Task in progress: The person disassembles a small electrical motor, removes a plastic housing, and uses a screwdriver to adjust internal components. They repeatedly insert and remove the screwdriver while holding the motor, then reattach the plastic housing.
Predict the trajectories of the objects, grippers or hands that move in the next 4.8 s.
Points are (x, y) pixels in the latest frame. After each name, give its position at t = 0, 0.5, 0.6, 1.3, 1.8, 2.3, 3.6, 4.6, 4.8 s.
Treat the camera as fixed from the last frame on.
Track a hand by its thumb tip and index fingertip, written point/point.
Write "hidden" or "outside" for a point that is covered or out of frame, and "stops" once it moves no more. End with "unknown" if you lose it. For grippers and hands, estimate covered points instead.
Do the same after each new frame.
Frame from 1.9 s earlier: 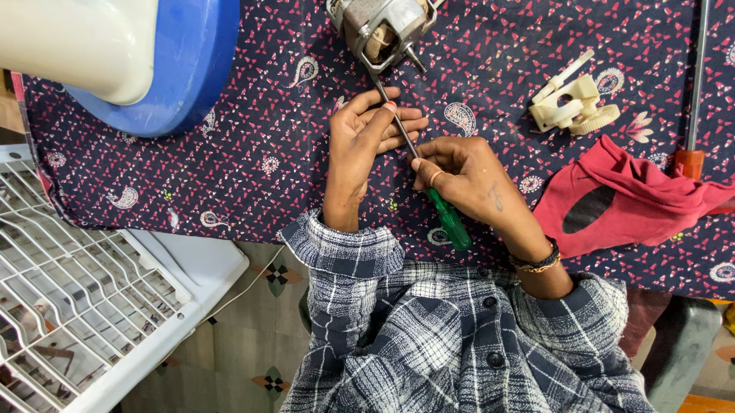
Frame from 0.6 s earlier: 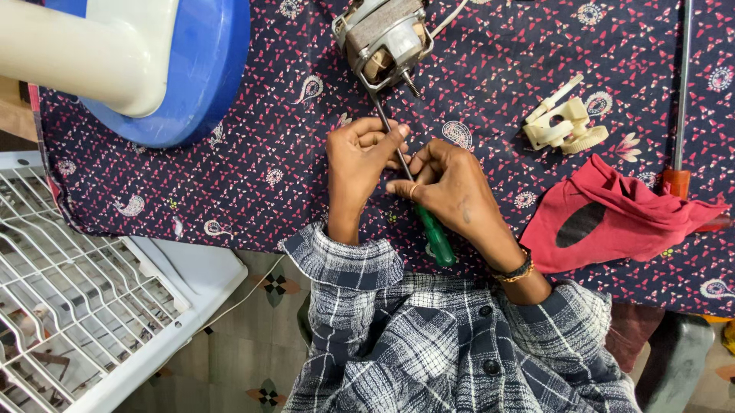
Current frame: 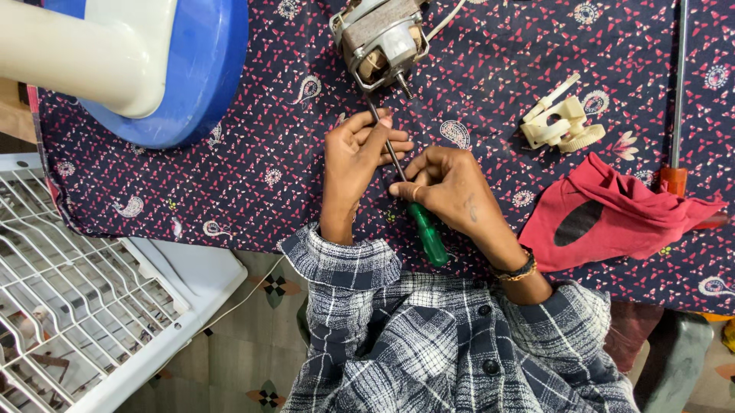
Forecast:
left hand: (386, 120)/(392, 115) (383, 125)/(380, 103) (381, 125)/(382, 106) (382, 137)/(391, 117) (395, 136)/(394, 128) (398, 135)/(392, 133) (396, 131)/(388, 130) (393, 133)/(387, 125) (382, 133)/(381, 114)
right hand: (397, 187)/(408, 185) (399, 182)/(394, 180) (396, 185)/(397, 178) (396, 195)/(394, 189) (402, 187)/(395, 183) (405, 185)/(397, 189) (398, 187)/(398, 190) (385, 189)/(403, 189) (396, 177)/(391, 173)

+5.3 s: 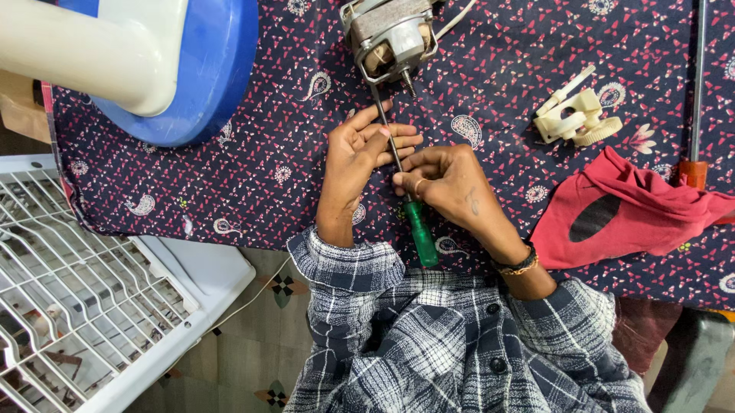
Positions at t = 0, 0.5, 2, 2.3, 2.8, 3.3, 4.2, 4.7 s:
green-handled screwdriver: (401, 174) (401, 174) (384, 177) (382, 179) (387, 177) (402, 179) (512, 183) (574, 157)
long metal screw: hidden hidden hidden hidden hidden hidden (370, 91) (434, 140)
left hand: (387, 122)/(390, 101) (395, 123)/(374, 87) (380, 125)/(372, 104) (373, 122)/(377, 103) (384, 124)/(381, 118) (363, 90)/(371, 98) (375, 99)/(385, 100) (422, 159)/(425, 152)
right hand: (399, 178)/(398, 173) (393, 179)/(405, 183) (388, 175)/(378, 178) (389, 181)/(377, 173) (391, 171)/(383, 168) (389, 175)/(389, 162) (508, 188)/(505, 178) (561, 169)/(567, 156)

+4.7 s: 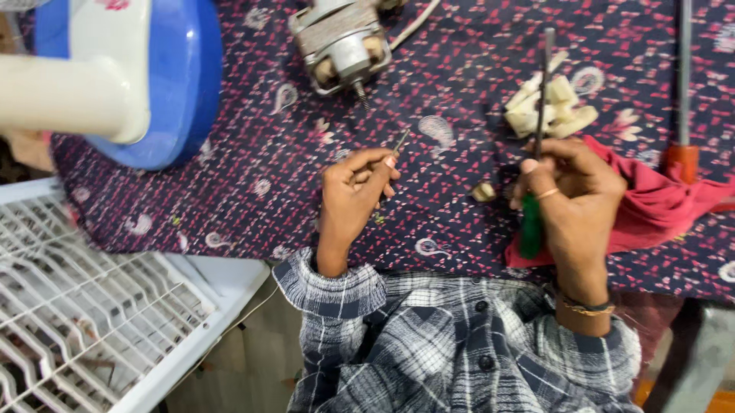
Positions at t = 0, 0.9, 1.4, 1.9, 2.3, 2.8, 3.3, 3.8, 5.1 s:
green-handled screwdriver: (537, 149) (542, 150) (542, 150) (542, 150) (493, 149) (465, 161) (463, 170) (419, 147) (428, 142)
metal fan motor: (340, 44) (340, 44) (340, 44) (340, 44) (340, 44) (348, 30) (336, 44) (333, 49) (339, 47)
long metal screw: (401, 141) (526, 202) outside hidden hidden hidden hidden hidden hidden
left hand: (389, 162)/(394, 154) (511, 197)/(511, 199) (490, 164)/(497, 166) (289, 99)/(294, 93) (330, 107)/(264, 39) (388, 61)/outside (371, 72)/outside (364, 73)/(310, 1) (370, 77)/outside
right hand: (526, 162)/(533, 149) (545, 226)/(547, 198) outside outside (480, 185)/(508, 160) (476, 206)/(472, 169) (470, 202)/(464, 169) (453, 181)/(426, 191) (442, 181)/(436, 168)

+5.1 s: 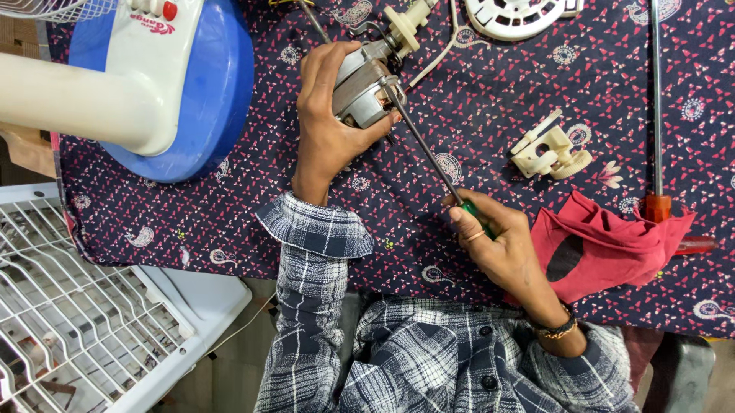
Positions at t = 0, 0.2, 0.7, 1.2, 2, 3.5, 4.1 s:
green-handled screwdriver: (442, 176) (451, 174) (469, 172) (490, 152) (464, 170) (465, 172) (469, 166)
right hand: (453, 211)/(446, 199) (459, 206)/(470, 181) (498, 186)/(472, 191) (522, 184)/(520, 162) (475, 208)/(479, 176) (480, 196)/(474, 191) (475, 196)/(492, 174)

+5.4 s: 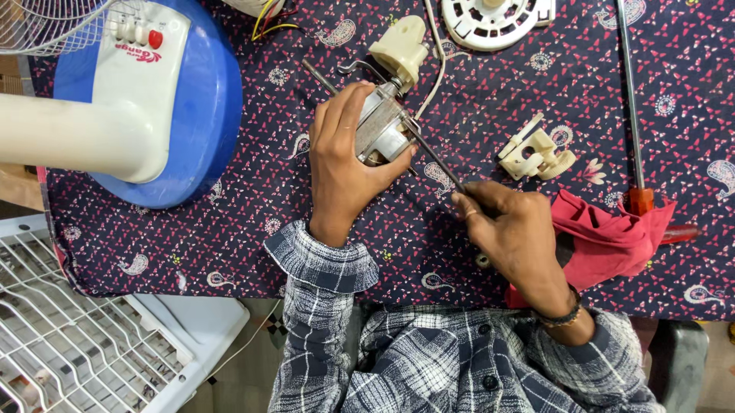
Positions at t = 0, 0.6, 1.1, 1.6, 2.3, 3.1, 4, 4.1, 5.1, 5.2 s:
green-handled screwdriver: (462, 188) (469, 200) (460, 201) (462, 193) (469, 174) (472, 184) (474, 208) stops
left hand: (406, 149)/(370, 84) (408, 150)/(373, 85) (405, 148)/(373, 85) (405, 147)/(372, 81) (407, 143)/(367, 83) (408, 147)/(370, 79) (408, 131)/(360, 79) (409, 133)/(361, 82) (392, 184)/(305, 80) (391, 180)/(301, 81)
right hand: (460, 200)/(462, 191) (468, 193)/(455, 208) (455, 199)/(444, 203) (458, 193)/(455, 189) (458, 174)/(458, 167) (448, 187)/(468, 181) outside outside (670, 156)/(676, 140) (675, 163)/(682, 147)

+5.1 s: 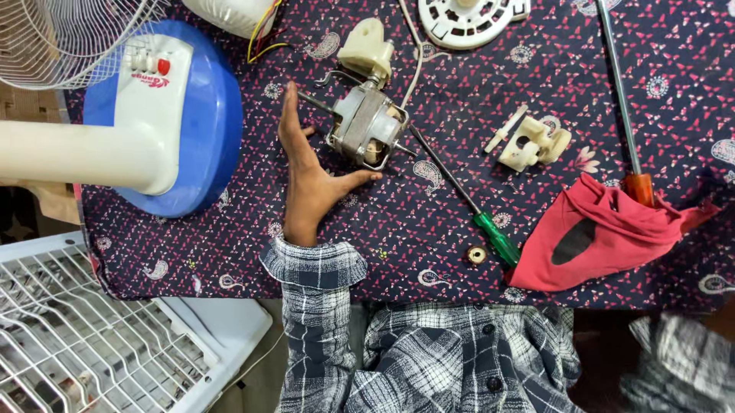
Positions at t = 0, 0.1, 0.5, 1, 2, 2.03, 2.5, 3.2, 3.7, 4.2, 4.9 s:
green-handled screwdriver: (466, 200) (466, 200) (466, 200) (466, 200) (462, 195) (462, 195) (470, 199) (475, 195) (483, 190) stops
long metal screw: hidden hidden (697, 105) (615, 161) (505, 196) stops
left hand: (382, 178)/(288, 90) (380, 174)/(284, 91) (388, 171)/(284, 95) (406, 160)/(322, 95) (394, 150)/(378, 94) (394, 150)/(378, 95) (394, 151)/(369, 91) (391, 152)/(372, 99) stops
right hand: (673, 125)/(677, 108) (680, 132)/(685, 115) (690, 119)/(698, 97) (600, 178)/(606, 174) (484, 242)/(504, 223) (485, 241)/(503, 222) (504, 230)/(503, 216) (505, 226)/(518, 208) (524, 217)/(521, 206) stops

